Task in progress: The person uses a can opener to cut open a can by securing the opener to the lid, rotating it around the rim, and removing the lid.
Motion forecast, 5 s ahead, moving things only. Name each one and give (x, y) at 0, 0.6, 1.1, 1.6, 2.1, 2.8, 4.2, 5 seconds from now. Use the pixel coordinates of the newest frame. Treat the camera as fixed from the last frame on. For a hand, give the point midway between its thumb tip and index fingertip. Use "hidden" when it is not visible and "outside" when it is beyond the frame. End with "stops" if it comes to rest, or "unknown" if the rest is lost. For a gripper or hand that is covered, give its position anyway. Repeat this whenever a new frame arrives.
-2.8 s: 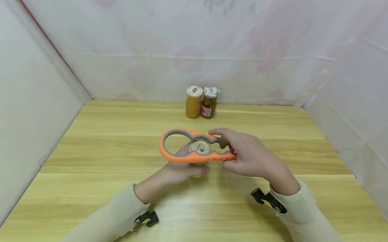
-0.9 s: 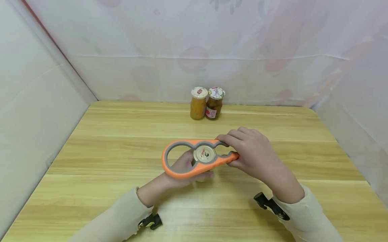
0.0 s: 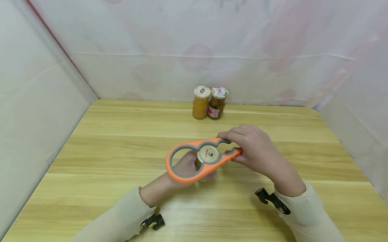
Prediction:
orange and gray jar opener: (205, 157) (205, 157) (206, 157) (205, 157) (205, 157) (209, 155) (214, 152) (214, 151)
tall glass jar with yellow label: (204, 166) (203, 164) (202, 163) (202, 164) (202, 164) (203, 161) (176, 148) (158, 137)
gold metal jar lid: (209, 154) (209, 154) (209, 153) (209, 154) (209, 154) (213, 152) (218, 149) (218, 149)
left hand: (219, 144) (218, 146) (220, 144) (221, 147) (220, 149) (222, 145) (187, 152) (165, 138)
right hand: (225, 148) (224, 146) (224, 142) (224, 142) (225, 142) (227, 142) (234, 140) (234, 140)

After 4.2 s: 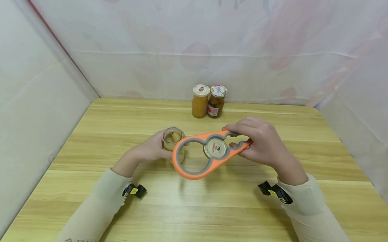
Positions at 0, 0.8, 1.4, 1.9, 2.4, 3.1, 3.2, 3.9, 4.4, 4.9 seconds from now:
orange and gray jar opener: (212, 151) (211, 150) (211, 150) (211, 150) (210, 150) (210, 151) (209, 151) (207, 153) (204, 156) (199, 162)
tall glass jar with yellow label: (173, 146) (155, 135) (148, 132) (144, 130) (143, 129) stops
gold metal jar lid: (216, 147) (215, 147) (215, 147) (214, 147) (214, 149) (214, 148) (213, 148) (211, 150) (207, 154) (203, 159)
left hand: (184, 150) (164, 136) (156, 132) (152, 130) (151, 128) (126, 98) (118, 96) (176, 125) (213, 149) (209, 160)
right hand: (232, 139) (232, 138) (231, 139) (231, 139) (231, 139) (230, 139) (229, 139) (225, 141) (221, 144) (215, 148)

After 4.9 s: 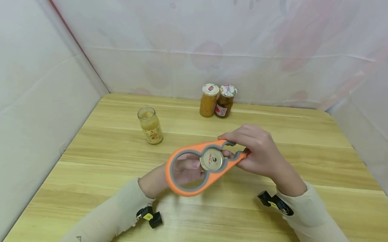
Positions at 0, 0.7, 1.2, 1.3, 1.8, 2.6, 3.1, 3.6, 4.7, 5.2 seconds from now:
gold metal jar lid: (212, 159) (211, 161) (210, 161) (211, 161) (213, 159) (194, 158) (186, 160) (159, 161) (146, 158) (148, 157)
left hand: (218, 160) (218, 161) (218, 159) (218, 159) (219, 162) (201, 163) (196, 165) (169, 165) (152, 162) (155, 161)
right hand: (224, 149) (223, 151) (224, 149) (224, 148) (228, 146) stops

